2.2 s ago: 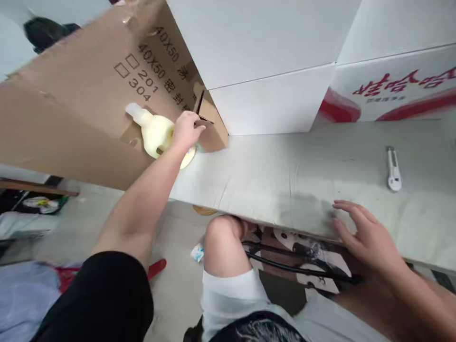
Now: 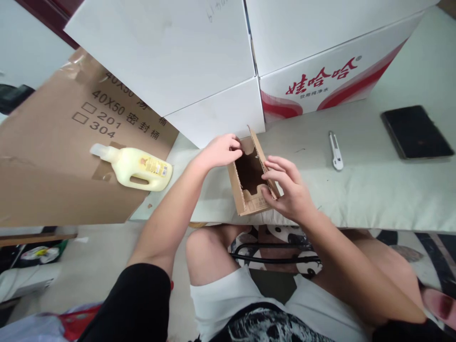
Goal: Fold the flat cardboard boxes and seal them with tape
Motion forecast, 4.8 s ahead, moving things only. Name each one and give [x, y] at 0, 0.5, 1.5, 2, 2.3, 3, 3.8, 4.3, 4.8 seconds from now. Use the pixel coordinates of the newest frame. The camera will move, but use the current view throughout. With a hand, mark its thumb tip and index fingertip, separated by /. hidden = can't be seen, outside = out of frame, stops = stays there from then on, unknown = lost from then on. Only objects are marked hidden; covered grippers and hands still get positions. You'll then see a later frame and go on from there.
small brown cardboard box with white-green label: [252, 175] [248, 175] [240, 221] [257, 203] [248, 198] [242, 201] [244, 206] [245, 206] [247, 210]
white utility knife: [336, 151] [336, 151] [336, 151] [336, 151] [336, 151] [336, 151] [323, 158] [262, 210] [247, 209]
left hand: [238, 153]/[240, 159] [251, 166]/[254, 153] [221, 226]/[235, 216] [249, 228]/[245, 227] [237, 233]/[243, 229] [216, 192]/[217, 181] [218, 202]/[218, 190] [221, 201]/[223, 189] [237, 220]/[222, 190]
right hand: [266, 185]/[261, 182] [259, 199]/[250, 187] [266, 264]/[253, 245] [296, 234]/[299, 214] [279, 228]/[281, 199] [261, 212]/[257, 186] [330, 169]/[322, 163] [269, 214]/[262, 202] [257, 212]/[254, 205]

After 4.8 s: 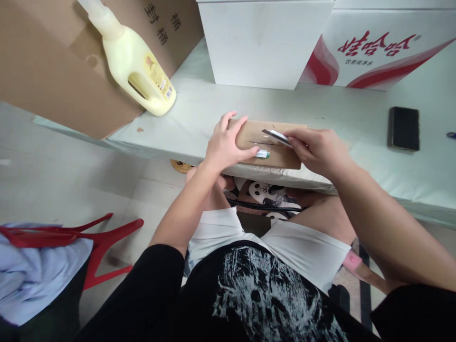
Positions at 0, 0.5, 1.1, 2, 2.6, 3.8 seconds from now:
small brown cardboard box with white-green label: [269, 144] [269, 143] [266, 143] [268, 142] [265, 134] [282, 219]
white utility knife: [280, 137] [273, 143] [268, 145] [341, 142] [318, 142] [318, 142]
left hand: [257, 152]/[249, 120] [259, 155]/[251, 121] [257, 154]/[249, 120] [256, 139]/[241, 115] [247, 135]/[230, 113] [239, 206]/[248, 183]
right hand: [288, 141]/[279, 141] [281, 144]/[273, 145] [280, 147]/[278, 154] [330, 153]/[327, 146] [317, 155]/[323, 140] [328, 228]/[311, 209]

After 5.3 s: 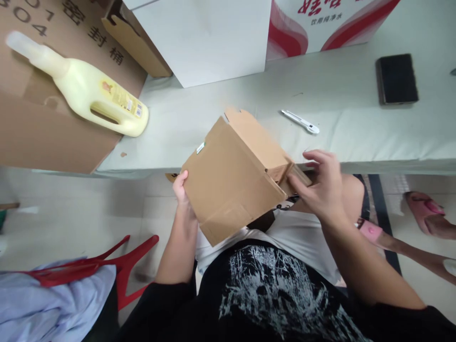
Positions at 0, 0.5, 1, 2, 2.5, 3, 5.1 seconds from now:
small brown cardboard box with white-green label: [234, 177] [240, 182] [242, 195] [258, 180] [257, 168] [250, 188] outside
right hand: [289, 177]/[298, 157] [284, 173]/[279, 155] [293, 185]/[293, 149] [302, 184]/[284, 181] [302, 183]/[282, 171] [295, 190]/[287, 180] outside

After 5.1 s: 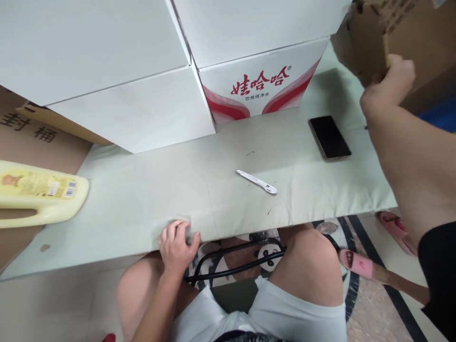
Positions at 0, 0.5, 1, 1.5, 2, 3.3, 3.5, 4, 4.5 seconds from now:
small brown cardboard box with white-green label: [368, 43] [349, 62] [331, 81] stops
small brown cardboard box with clear tape: [63, 123] [63, 123] [63, 123] [63, 123] [65, 120] [4, 284] [38, 319] [168, 286] [163, 287]
left hand: [193, 230]/[189, 225] [194, 230]/[189, 225] [195, 230]/[191, 225] [145, 230]/[147, 221] [69, 127]/[58, 115] [4, 304]/[14, 298] outside [101, 299]/[98, 275] [103, 312]/[118, 261]

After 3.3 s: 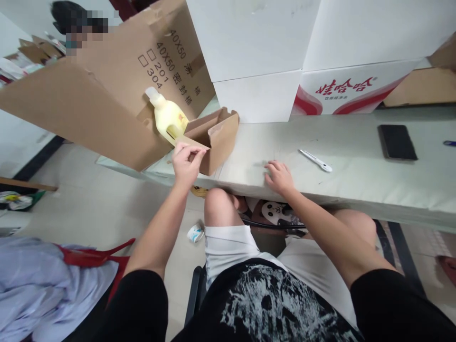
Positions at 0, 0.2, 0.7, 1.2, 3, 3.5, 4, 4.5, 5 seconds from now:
small brown cardboard box with clear tape: [212, 139] [235, 147] [268, 169] [267, 168] [269, 163] [272, 159] [271, 165] [275, 163] [276, 164]
white utility knife: [316, 161] [316, 161] [316, 161] [316, 161] [316, 161] [316, 161] [316, 161] [318, 159] [328, 151]
left hand: [204, 150]/[201, 152] [212, 160]/[202, 156] [234, 164]/[225, 161] [234, 170]/[236, 157] [238, 157]/[239, 157] unknown
right hand: [266, 174]/[263, 169] [282, 168]/[283, 156] [305, 152]/[296, 155] [296, 169]/[287, 150] [304, 152]/[295, 145] [300, 158]/[304, 136] [297, 162]/[301, 148] [316, 163]/[320, 154] [325, 164]/[328, 159]

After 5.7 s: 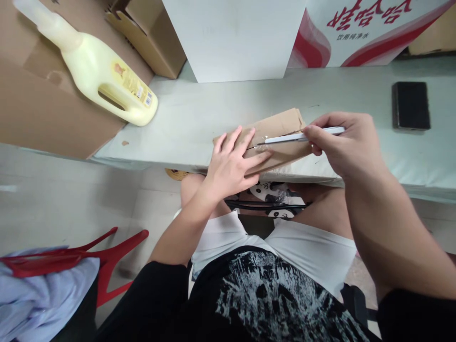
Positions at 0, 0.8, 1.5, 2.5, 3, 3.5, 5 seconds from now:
small brown cardboard box with clear tape: [264, 143] [266, 144] [268, 144] [266, 140] [256, 144] [254, 184] [245, 167]
white utility knife: [301, 136] [289, 134] [301, 132] [320, 137] [324, 138] stops
left hand: [256, 173]/[269, 152] [256, 174]/[271, 152] [257, 174]/[269, 153] [246, 151]/[248, 125] [228, 177]/[217, 140] [215, 216]/[211, 175] [193, 168]/[207, 167]
right hand: [300, 131]/[308, 137] [289, 132]/[300, 136] [299, 131]/[316, 135] [325, 145]/[328, 142] [290, 163]/[298, 123] [298, 209]/[299, 174] [294, 202]/[302, 169]

